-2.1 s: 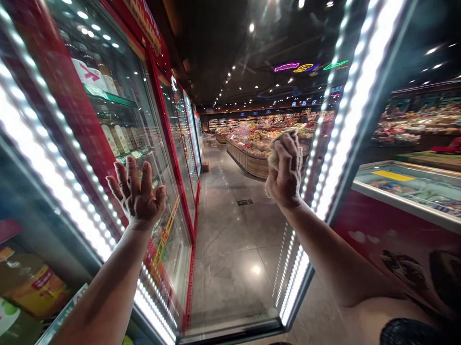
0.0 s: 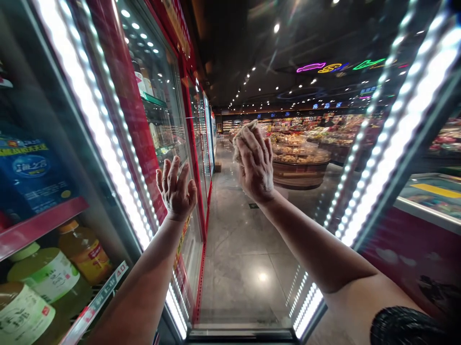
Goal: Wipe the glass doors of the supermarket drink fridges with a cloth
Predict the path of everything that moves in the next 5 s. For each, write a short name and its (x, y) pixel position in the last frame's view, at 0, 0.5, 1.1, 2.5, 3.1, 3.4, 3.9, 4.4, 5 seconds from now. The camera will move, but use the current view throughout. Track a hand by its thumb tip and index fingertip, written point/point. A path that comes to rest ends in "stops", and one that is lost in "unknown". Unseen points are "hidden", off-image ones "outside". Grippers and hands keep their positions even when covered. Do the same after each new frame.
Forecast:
beige cleaning cloth: (249, 140) (225, 136) (193, 151) (158, 144) (130, 154) (129, 155) (121, 141) (128, 136) (150, 137)
left hand: (193, 181)/(188, 165) (190, 181)/(162, 164) (191, 182)/(162, 164) (196, 217)/(171, 202) (194, 216)/(172, 203) (195, 216)/(172, 203) (195, 217)/(168, 199) (196, 215)/(167, 190) (141, 149)/(128, 118)
right hand: (242, 158)/(233, 135) (220, 155)/(208, 132) (194, 169)/(177, 155) (160, 161)/(141, 149) (136, 173)/(118, 165) (133, 169)/(120, 168) (124, 154)/(107, 149) (136, 149)/(115, 142) (161, 157)/(131, 139)

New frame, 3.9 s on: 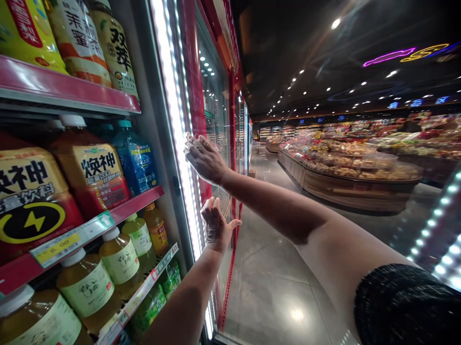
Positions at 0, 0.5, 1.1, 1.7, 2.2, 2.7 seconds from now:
beige cleaning cloth: (192, 147) (197, 143) (214, 144) (232, 151) (249, 156) (281, 165)
left hand: (238, 218)/(218, 196) (239, 217)/(218, 189) (211, 153)/(201, 129) (224, 151)/(207, 128) unknown
right hand: (193, 156)/(181, 152) (201, 153)/(188, 147) (219, 160)/(202, 146) (236, 169)/(223, 162) (254, 176)/(238, 162) (286, 183)/(269, 168)

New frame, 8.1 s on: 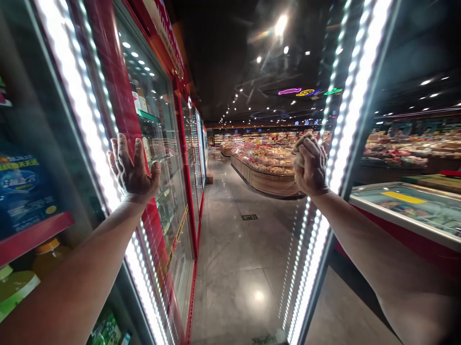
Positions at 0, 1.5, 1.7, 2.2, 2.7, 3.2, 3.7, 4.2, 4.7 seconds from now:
beige cleaning cloth: (305, 150) (227, 153) (235, 159) (218, 159) (202, 162) (197, 146) (199, 143) (204, 147) (166, 165)
left hand: (159, 164)/(140, 141) (159, 165)/(146, 143) (158, 164)/(147, 143) (158, 165)/(147, 143) (157, 165)/(146, 143) (154, 165)/(147, 145) (149, 167)/(142, 143) (142, 166)/(141, 147) (142, 166)/(139, 148)
right hand: (292, 163)/(292, 147) (226, 171)/(219, 153) (236, 175)/(227, 159) (223, 175)/(211, 160) (208, 180)/(192, 167) (196, 167)/(183, 149) (196, 162)/(184, 141) (202, 167)/(188, 147) (175, 179)/(153, 167)

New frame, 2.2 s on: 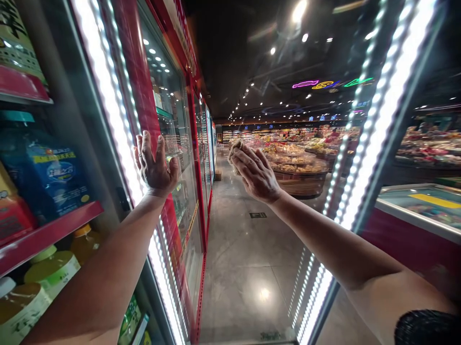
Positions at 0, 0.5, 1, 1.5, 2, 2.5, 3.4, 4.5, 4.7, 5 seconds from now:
beige cleaning cloth: (237, 154) (221, 157) (216, 141) (219, 137) (223, 141) (186, 160) (168, 156) (159, 133) (153, 129) (183, 120)
left hand: (178, 159)/(168, 138) (177, 159)/(167, 138) (174, 159)/(167, 140) (169, 161)/(163, 138) (163, 160)/(162, 142) (163, 160)/(160, 143) (131, 128)/(143, 111) (132, 129)/(144, 109) (133, 133)/(142, 109) (154, 150)/(142, 107)
right hand: (241, 171)/(230, 155) (225, 175)/(211, 162) (215, 162)/(203, 144) (215, 157)/(204, 136) (220, 162)/(209, 142) (194, 174)/(174, 161) (172, 171)/(156, 159) (161, 152)/(140, 134) (161, 148)/(138, 128) (181, 141)/(167, 124)

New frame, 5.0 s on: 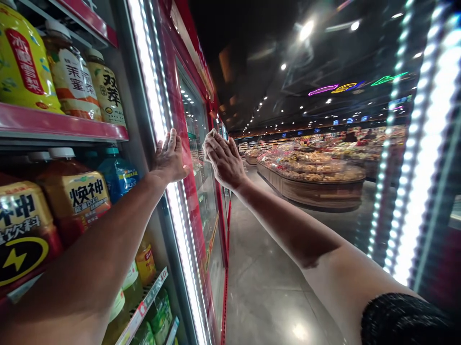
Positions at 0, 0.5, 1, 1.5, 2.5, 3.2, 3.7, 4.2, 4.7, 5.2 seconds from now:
beige cleaning cloth: (211, 143) (224, 143) (255, 145) (259, 147) (314, 143) (352, 150) (372, 124) (356, 119) (339, 118) (337, 114)
left hand: (188, 166)/(180, 136) (208, 164)/(185, 134) (207, 156)/(180, 132) (205, 158)/(188, 137) (207, 159)/(196, 138) stops
right hand: (210, 159)/(199, 146) (223, 158)/(212, 144) (253, 163)/(245, 146) (262, 165)/(251, 150) (307, 161)/(303, 143) (347, 163)/(340, 148) (365, 135)/(361, 120) (346, 132)/(347, 116) (330, 129)/(329, 114) (323, 125)/(325, 108)

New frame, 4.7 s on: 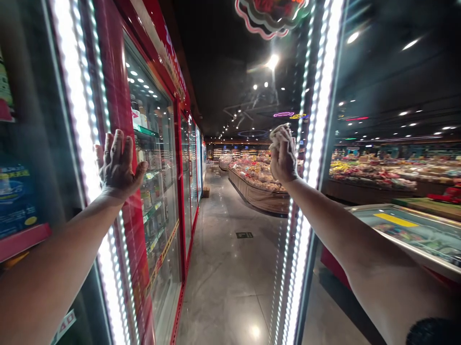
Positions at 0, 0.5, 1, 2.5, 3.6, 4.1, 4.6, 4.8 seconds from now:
beige cleaning cloth: (281, 138) (280, 134) (269, 134) (216, 135) (153, 129) (127, 126) (112, 108) (100, 118)
left hand: (147, 163)/(131, 134) (148, 164)/(132, 135) (148, 164)/(132, 136) (145, 163)/(132, 137) (135, 163)/(114, 133) (131, 170)/(92, 134) (148, 174)/(110, 135) (154, 173)/(110, 135)
right hand: (274, 147)/(274, 133) (269, 142)/(271, 127) (258, 144)/(259, 128) (206, 147)/(204, 129) (148, 146)/(138, 128) (127, 144)/(110, 129) (111, 125)/(98, 114) (105, 135)/(90, 127)

